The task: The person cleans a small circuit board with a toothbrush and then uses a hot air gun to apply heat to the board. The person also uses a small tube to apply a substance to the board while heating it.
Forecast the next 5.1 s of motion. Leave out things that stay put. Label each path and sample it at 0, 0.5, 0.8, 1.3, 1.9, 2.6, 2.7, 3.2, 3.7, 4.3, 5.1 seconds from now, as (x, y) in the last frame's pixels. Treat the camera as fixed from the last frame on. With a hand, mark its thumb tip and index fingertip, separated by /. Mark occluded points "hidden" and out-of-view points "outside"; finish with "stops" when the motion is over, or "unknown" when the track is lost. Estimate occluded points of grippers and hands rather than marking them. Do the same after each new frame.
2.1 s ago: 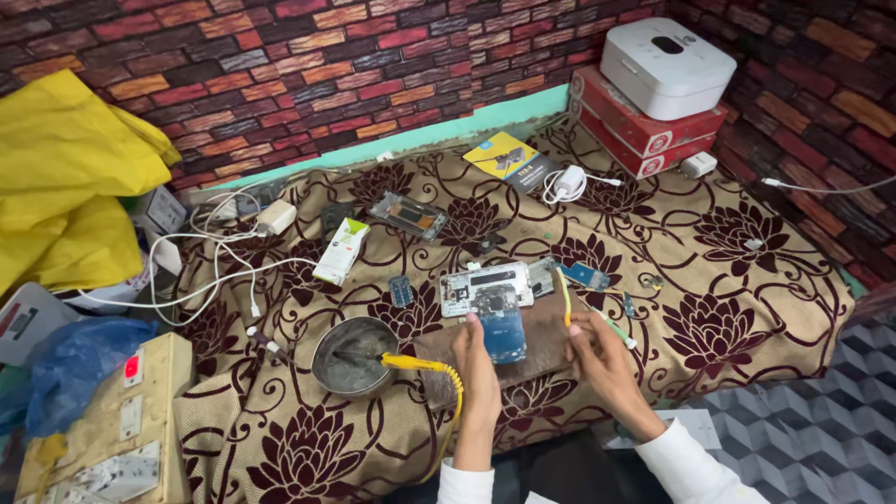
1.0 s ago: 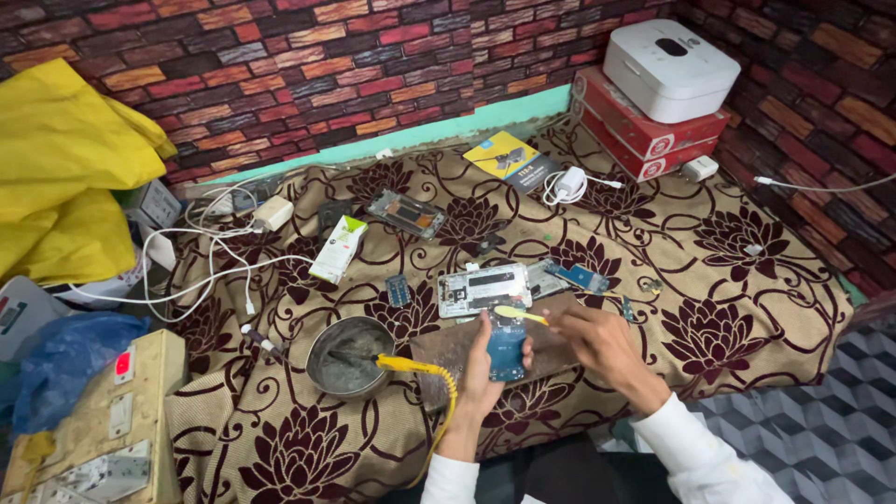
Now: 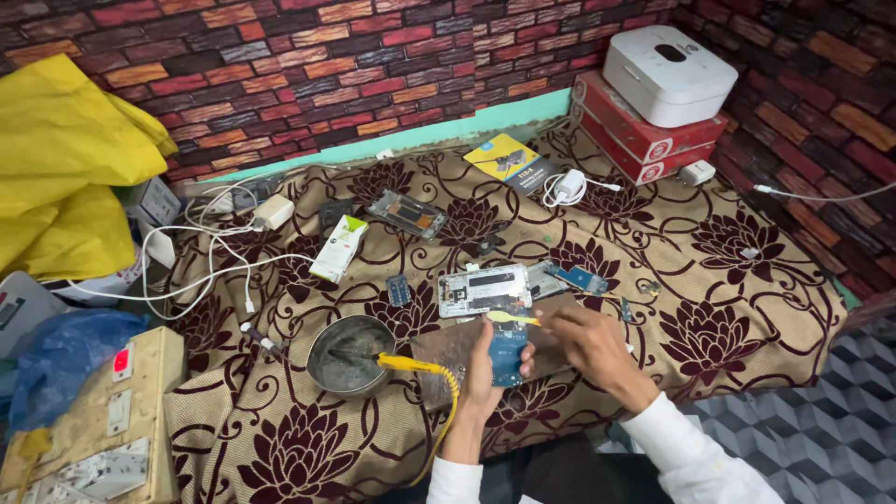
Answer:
yellow toothbrush: (532, 321) (559, 325) (545, 335) (549, 331) (549, 328) (562, 314) (560, 315) (535, 338) (538, 334) (526, 341) (522, 348)
tiny dark green circuit board: hidden hidden hidden hidden hidden (499, 316) (494, 336) (491, 328) (491, 332) (494, 328) (499, 332)
left hand: (482, 316)/(525, 324) (482, 310)/(526, 330) (502, 316)/(491, 300) (501, 394)/(481, 331) (489, 381)/(467, 347) (470, 297)/(498, 296) (465, 291)/(489, 300) (450, 290)/(485, 278) (450, 288)/(504, 293) (443, 293)/(503, 298) (462, 288)/(517, 291)
right hand: (558, 334)/(550, 325) (578, 340)/(569, 326) (559, 351)/(556, 337) (557, 343)/(557, 331) (560, 343)/(558, 330) (572, 335)/(569, 322) (570, 335)/(567, 324) (558, 353)/(548, 338) (573, 349)/(552, 336) (554, 357)/(544, 345) (538, 377)/(534, 358)

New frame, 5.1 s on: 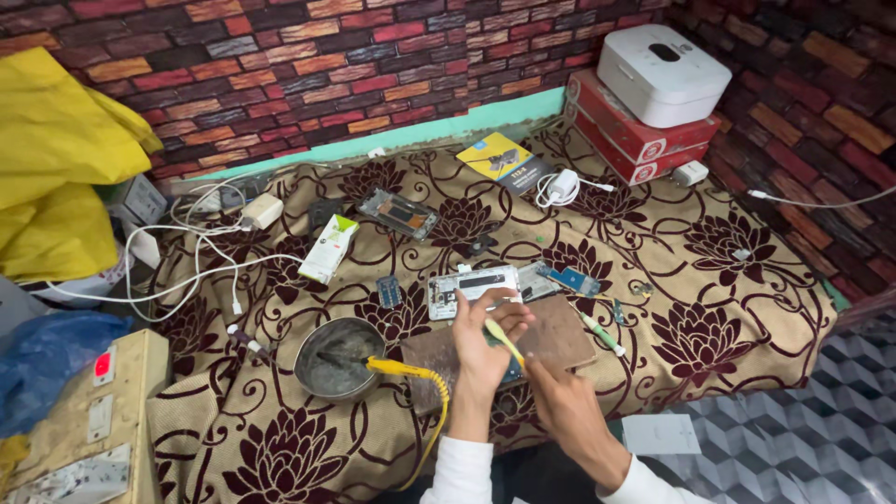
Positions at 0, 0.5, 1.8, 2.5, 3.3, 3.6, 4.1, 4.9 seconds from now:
blue phone circuit board: (512, 367) (512, 367) (504, 345) (499, 345) (510, 354) stops
yellow toothbrush: (515, 351) (521, 366) (534, 328) (550, 324) (519, 334) (528, 334) (540, 347) (536, 363)
left hand: (453, 291)/(509, 294) (451, 298)/(502, 307) (517, 364)/(505, 333) (521, 370)/(482, 330) (488, 369)/(491, 347) (491, 365)/(489, 348) (517, 378)/(506, 352) (534, 381)/(502, 344)
right hand: (531, 381)/(527, 362) (539, 390)/(538, 381) (529, 348)/(527, 347) (545, 344)/(549, 336) (536, 346)/(524, 330) (538, 351)/(533, 336) (571, 373)/(554, 352) (559, 401)/(542, 370)

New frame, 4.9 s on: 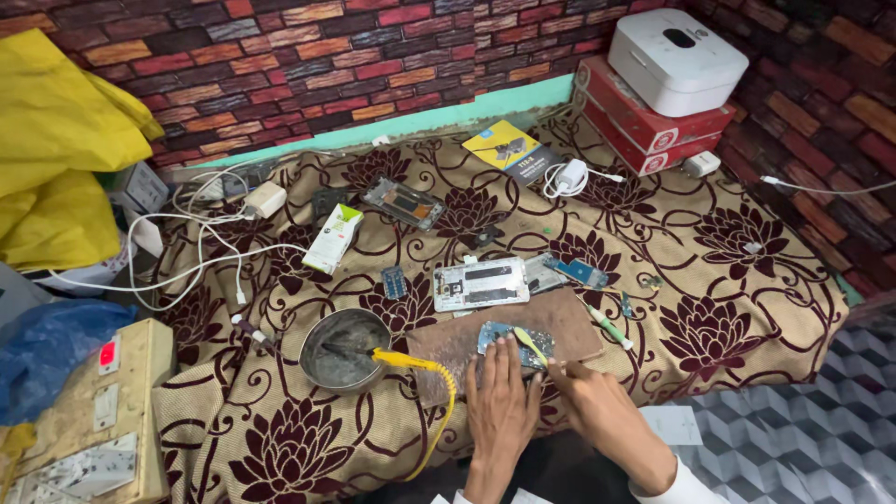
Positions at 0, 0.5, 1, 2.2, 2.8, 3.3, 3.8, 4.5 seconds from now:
yellow toothbrush: (542, 357) (540, 356) (539, 351) (530, 345) (526, 347) (541, 350) (540, 348) (554, 345)
right hand: (564, 395)/(548, 365) (572, 394)/(546, 361) (563, 383)/(542, 354) (556, 383)/(537, 354) (556, 386)/(534, 352) (581, 386)/(548, 353) (574, 376)/(558, 366) (593, 370)/(567, 354)

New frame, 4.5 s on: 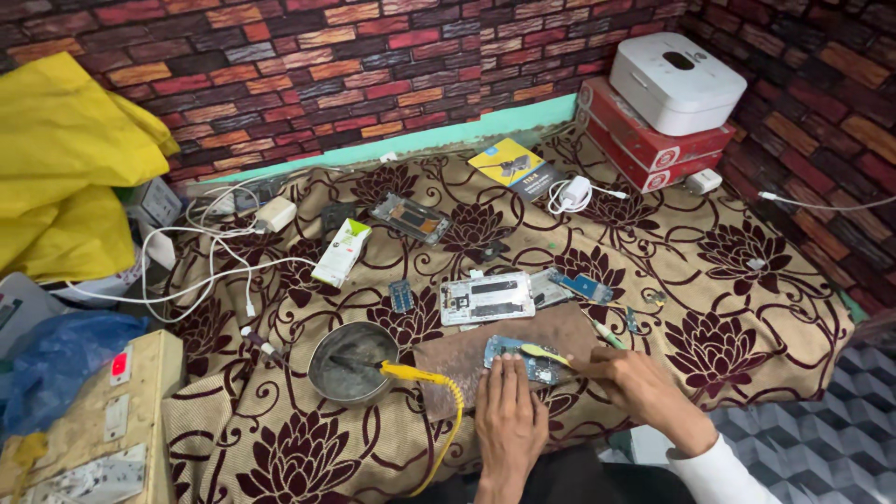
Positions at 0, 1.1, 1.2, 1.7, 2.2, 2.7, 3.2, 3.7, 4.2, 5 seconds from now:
yellow toothbrush: (560, 358) (554, 347) (562, 347) (562, 347) (549, 346) (547, 344) (568, 344) stops
left hand: (532, 396)/(514, 358) (533, 395)/(515, 357) (532, 396)/(515, 358) (533, 396)/(514, 356) (534, 396)/(515, 356) (533, 396)/(515, 356) (528, 369)/(511, 352) (514, 379)/(516, 343) (514, 370)/(503, 351) (521, 381)/(502, 354)
right hand: (600, 383)/(573, 367) (589, 364)/(568, 349) (606, 363)/(572, 343) (604, 362)/(573, 344) (581, 365)/(565, 343) (587, 361)/(560, 340) (603, 364)/(586, 346) (598, 365)/(583, 345) stops

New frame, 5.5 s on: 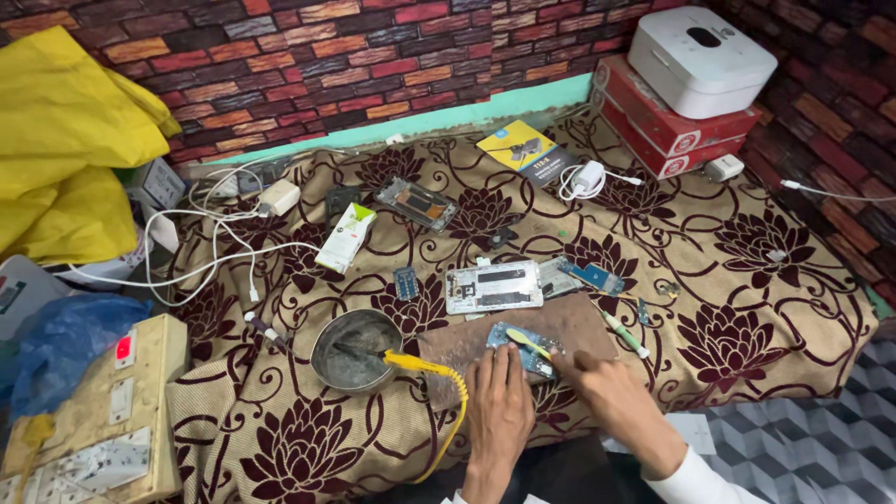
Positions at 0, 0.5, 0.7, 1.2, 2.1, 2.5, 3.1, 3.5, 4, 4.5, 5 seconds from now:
yellow toothbrush: (542, 351) (545, 353) (538, 351) (551, 348) (597, 320) (587, 321) (578, 299) (567, 305) (584, 298) (556, 309) (587, 295)
right hand: (582, 381)/(549, 352) (581, 383)/(555, 358) (573, 387)/(548, 355) (580, 383)/(559, 353) (609, 347)/(607, 333) (588, 323)/(589, 312) (577, 310)/(580, 298) (558, 322)/(566, 309) (571, 311)/(579, 302) (545, 328)/(554, 308) (577, 305)/(580, 296)

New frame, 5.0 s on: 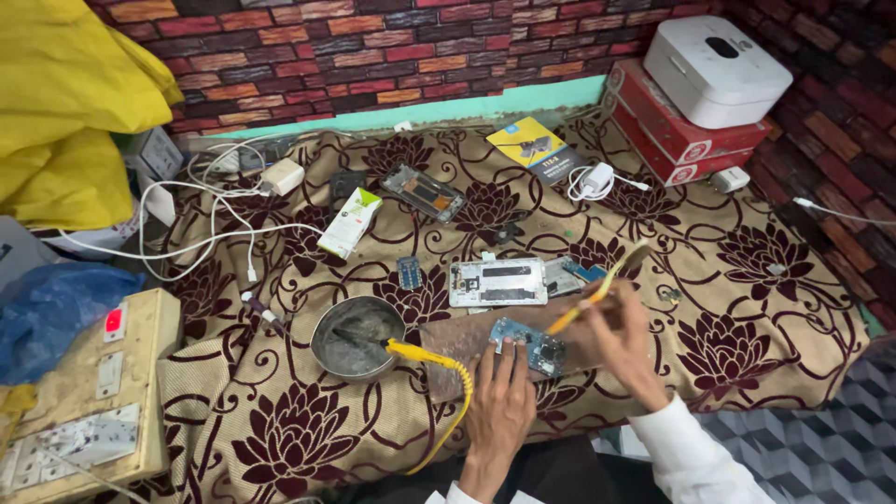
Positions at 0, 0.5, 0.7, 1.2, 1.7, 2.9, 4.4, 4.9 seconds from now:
blue phone circuit board: (528, 346) (528, 346) (528, 346) (528, 346) (528, 346) (530, 349) (545, 357) (545, 357)
yellow toothbrush: (598, 293) (569, 332) (556, 331) (562, 328) (577, 316) (533, 327) (584, 309) (571, 332)
left hand: (524, 378)/(518, 343) (522, 378)/(515, 344) (522, 378)/(516, 343) (520, 376)/(516, 344) (520, 374)/(515, 341) (519, 368)/(522, 328) (502, 289)/(552, 294) (505, 288)/(562, 295)
right hand: (587, 302)/(590, 293) (600, 349)/(582, 329) (589, 348)/(565, 326) (600, 347)/(579, 327) (603, 329)/(587, 315) (537, 340)/(538, 319) (575, 325)/(586, 304) (598, 337)/(591, 332)

